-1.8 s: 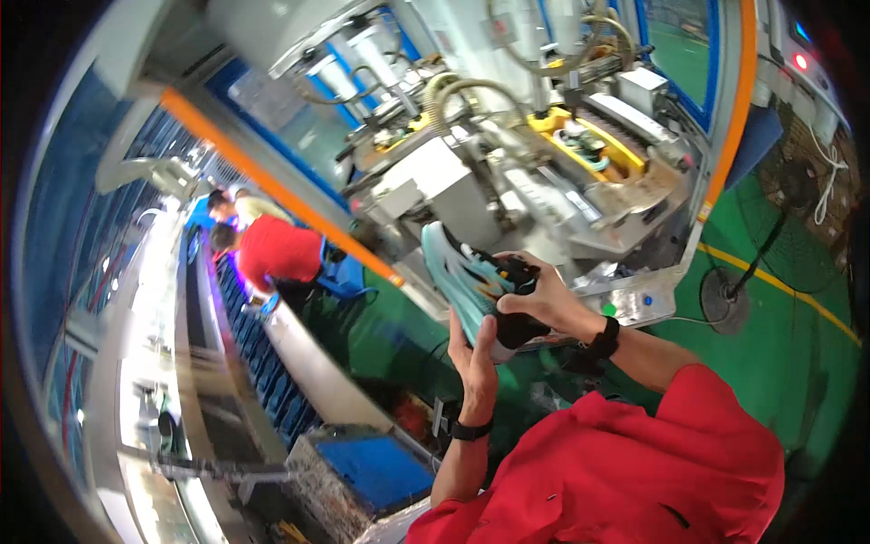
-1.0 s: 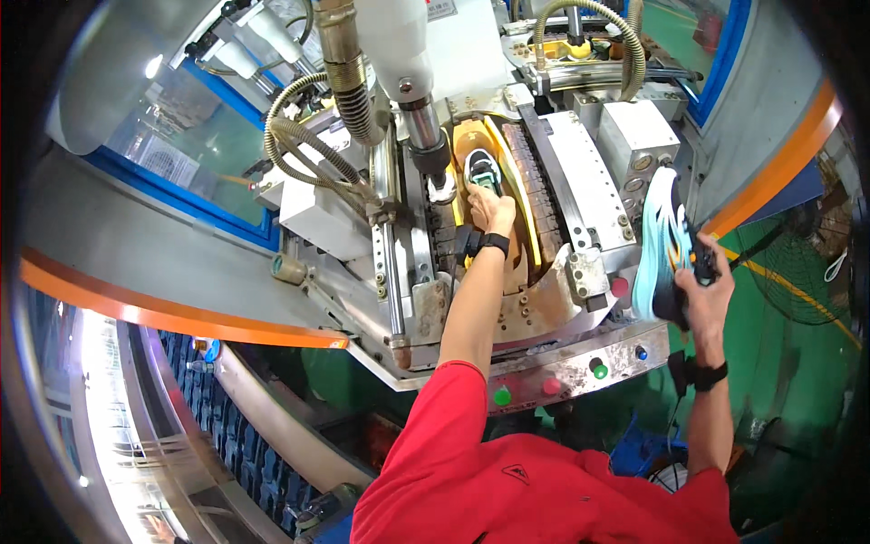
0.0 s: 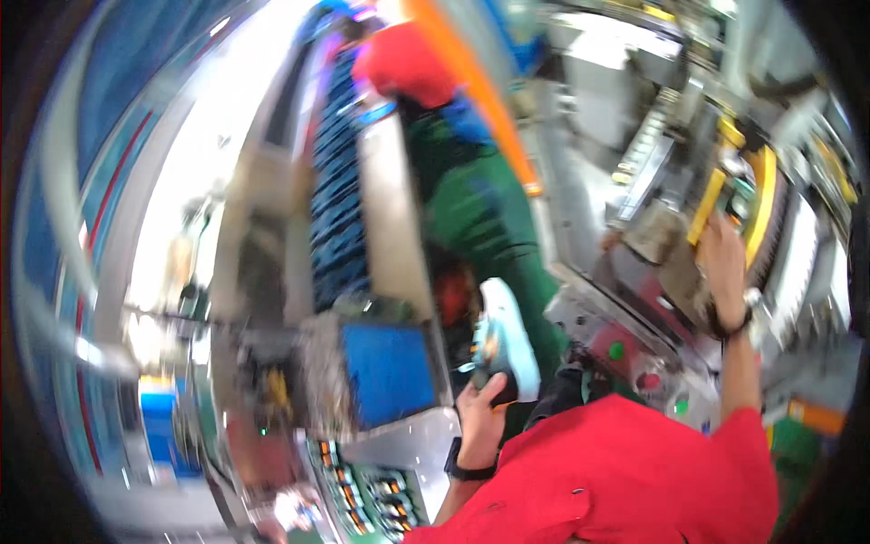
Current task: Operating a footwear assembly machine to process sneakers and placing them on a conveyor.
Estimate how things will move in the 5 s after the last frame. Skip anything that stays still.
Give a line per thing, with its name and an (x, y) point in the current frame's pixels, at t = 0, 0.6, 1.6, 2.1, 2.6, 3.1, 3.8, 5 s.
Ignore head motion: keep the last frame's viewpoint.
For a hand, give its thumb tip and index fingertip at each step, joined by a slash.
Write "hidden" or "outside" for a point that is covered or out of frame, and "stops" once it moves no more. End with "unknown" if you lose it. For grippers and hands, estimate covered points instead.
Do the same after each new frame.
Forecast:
black and turquoise sneaker: (500, 343) (453, 446) (374, 453) (384, 477) (379, 462) stops
black and turquoise sneaker: (735, 193) (740, 202) (740, 202) (740, 202) (740, 202) (740, 202) (750, 203) (494, 410)
black and turquoise sneaker: hidden (186, 344) (194, 329) (198, 412) (355, 406) (659, 325) (803, 380) (759, 197)
left hand: (507, 379)/(505, 368) (469, 446)/(471, 441) (394, 449)/(393, 459) (402, 464)/(399, 466) (306, 439)/(364, 404) (642, 394)/(637, 324) (744, 216)/(733, 205) (504, 428)/(501, 415)
right hand: (713, 234)/(715, 226) (610, 305)/(609, 301) (195, 306)/(198, 290) (201, 381)/(179, 371) (323, 397)/(283, 395) (659, 394)/(700, 354) (817, 394)/(833, 385) (612, 316)/(608, 309)

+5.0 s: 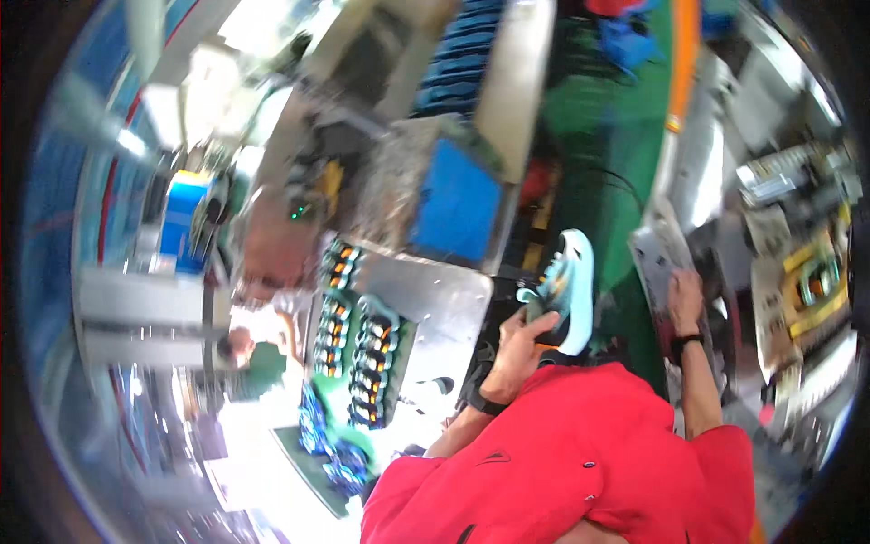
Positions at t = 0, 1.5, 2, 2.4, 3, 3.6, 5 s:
black and turquoise sneaker: (561, 292) (330, 284) (346, 288) stops
black and turquoise sneaker: (818, 282) (818, 282) (818, 282) (818, 282) (818, 282) (811, 256) (548, 301)
black and turquoise sneaker: hidden hidden (235, 175) (286, 144) (706, 244) (749, 458) (815, 297)
left hand: (555, 319)/(555, 305) (340, 285)/(332, 297) (379, 295)/(378, 297) (328, 262)/(362, 233) (697, 301)/(712, 251) (816, 297)/(818, 250) (537, 323)/(539, 318)
right hand: (677, 280)/(677, 272) (223, 211)/(216, 196) (222, 180)/(217, 174) (213, 129)/(208, 119) (705, 332)/(754, 302) (762, 484)/(774, 491) (674, 285)/(675, 281)

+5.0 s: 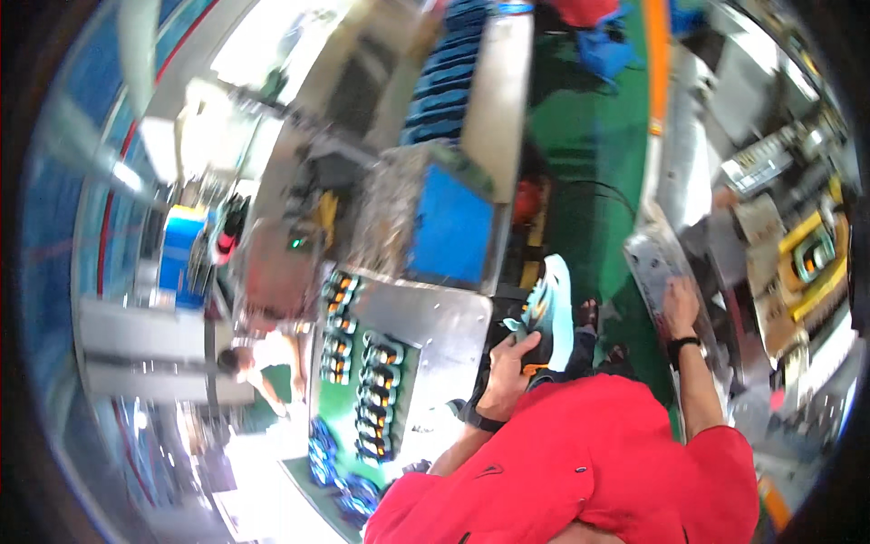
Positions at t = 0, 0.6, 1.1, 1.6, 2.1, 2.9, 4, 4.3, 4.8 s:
black and turquoise sneaker: (546, 316) (410, 346) (375, 329) (384, 332) stops
black and turquoise sneaker: (813, 254) (813, 254) (813, 254) (813, 254) (813, 254) (813, 254) (680, 253) (569, 269) (525, 327)
black and turquoise sneaker: (228, 228) (228, 228) (235, 225) (237, 210) (385, 189) (770, 394) (792, 266) (803, 249) (815, 263)
left hand: (537, 338)/(539, 333) (425, 347)/(422, 348) (403, 327)/(392, 341) (410, 337)/(403, 340) (335, 248)/(391, 205) (800, 341)/(796, 300) (690, 266)/(690, 249) (565, 298)/(567, 292) (509, 349)/(516, 346)
right hand: (671, 286)/(671, 282) (465, 124)/(456, 111) (228, 234)/(210, 239) (216, 223)/(200, 214) (301, 164)/(318, 148) (772, 435)/(791, 434) (817, 250)/(827, 258) (790, 245)/(803, 233) (678, 280)/(679, 273)

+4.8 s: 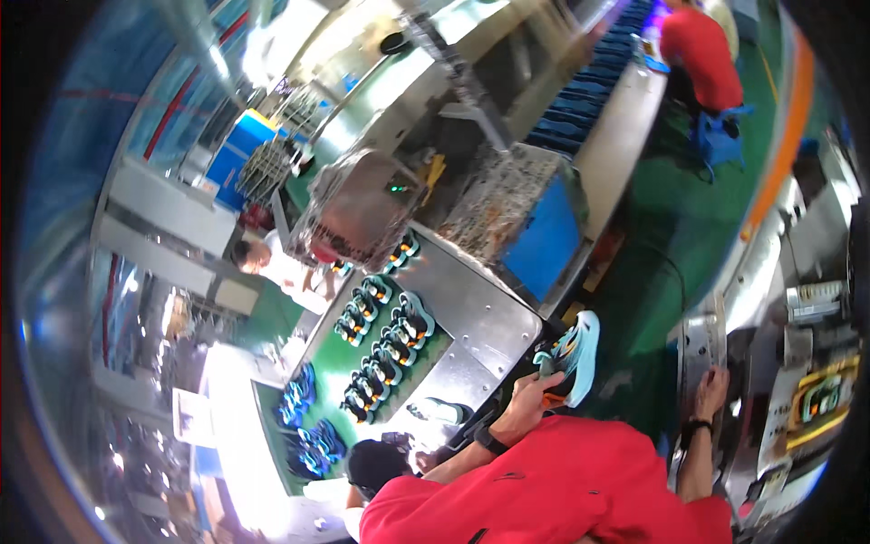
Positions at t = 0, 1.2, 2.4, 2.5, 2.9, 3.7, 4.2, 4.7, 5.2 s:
black and turquoise sneaker: (570, 360) (422, 288) hidden hidden hidden hidden hidden hidden (428, 296)
black and turquoise sneaker: (821, 400) (821, 400) (821, 400) (821, 400) (821, 400) (821, 387) (765, 353) (651, 339) (551, 359)
black and turquoise sneaker: hidden hidden (426, 142) (486, 165) (758, 397) hidden (823, 401) stops
left hand: (560, 373)/(565, 373) (456, 297)/(438, 305) (464, 209)/(506, 191) (509, 206)/(541, 196) (735, 371)/(750, 345) (817, 394)/(821, 380) (742, 346)/(746, 336) (625, 359)/(627, 358) (544, 385)/(543, 379)
right hand: (710, 375)/(713, 370) (306, 144)/(295, 152) (468, 127)/(476, 114) (540, 171)/(551, 154) (723, 407)/(757, 393) unknown

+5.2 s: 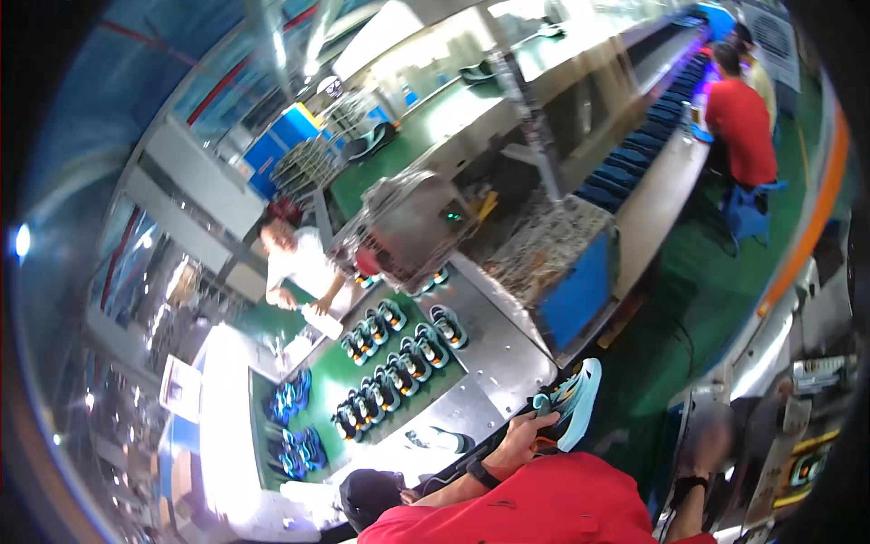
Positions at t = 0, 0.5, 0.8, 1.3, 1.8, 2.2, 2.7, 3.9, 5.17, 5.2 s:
black and turquoise sneaker: (568, 407) (436, 338) (404, 309) (399, 293) (396, 305) stops
black and turquoise sneaker: (367, 141) (367, 141) (367, 141) (365, 148) (363, 154) (372, 147) (616, 313) hidden hidden hidden
left hand: (554, 431)/(554, 425) (446, 353)/(451, 353) (411, 317)/(415, 321) (418, 302)/(409, 301) (445, 342)/(448, 341) (460, 307)/(479, 304) (578, 300)/(637, 330) unknown
right hand: (714, 429)/(716, 427) (528, 135)/(517, 125) (384, 126)/(366, 116) (349, 164)/(333, 151) (371, 156)/(368, 138) (380, 112)/(383, 106) (681, 257)/(684, 241) unknown

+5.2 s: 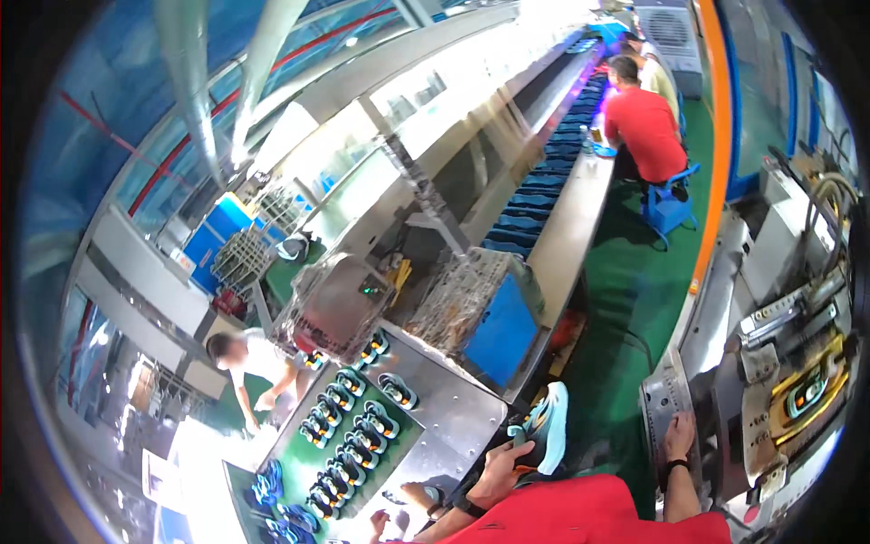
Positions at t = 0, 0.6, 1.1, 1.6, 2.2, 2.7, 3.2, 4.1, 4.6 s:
black and turquoise sneaker: (542, 430) (409, 398) (393, 373) (400, 365) (408, 355) stops
black and turquoise sneaker: (292, 248) (292, 248) (292, 248) (292, 248) (292, 248) (285, 260) (360, 258) (485, 288) (435, 298)
left hand: (533, 447)/(538, 443) (425, 412)/(422, 414) (414, 379)/(415, 381) (448, 368)/(453, 366) (249, 283)/(241, 275) (282, 268)/(265, 258) (321, 262)/(323, 261) (412, 385)/(403, 395) (376, 377)/(376, 380)
right hand: (675, 421)/(676, 417) (639, 326)/(641, 317) (533, 226)/(544, 223) (535, 230)/(547, 225) (494, 247)/(506, 250) (486, 252)/(497, 255) (447, 269)/(462, 215) (486, 289)/(489, 263) (448, 311)/(451, 280)

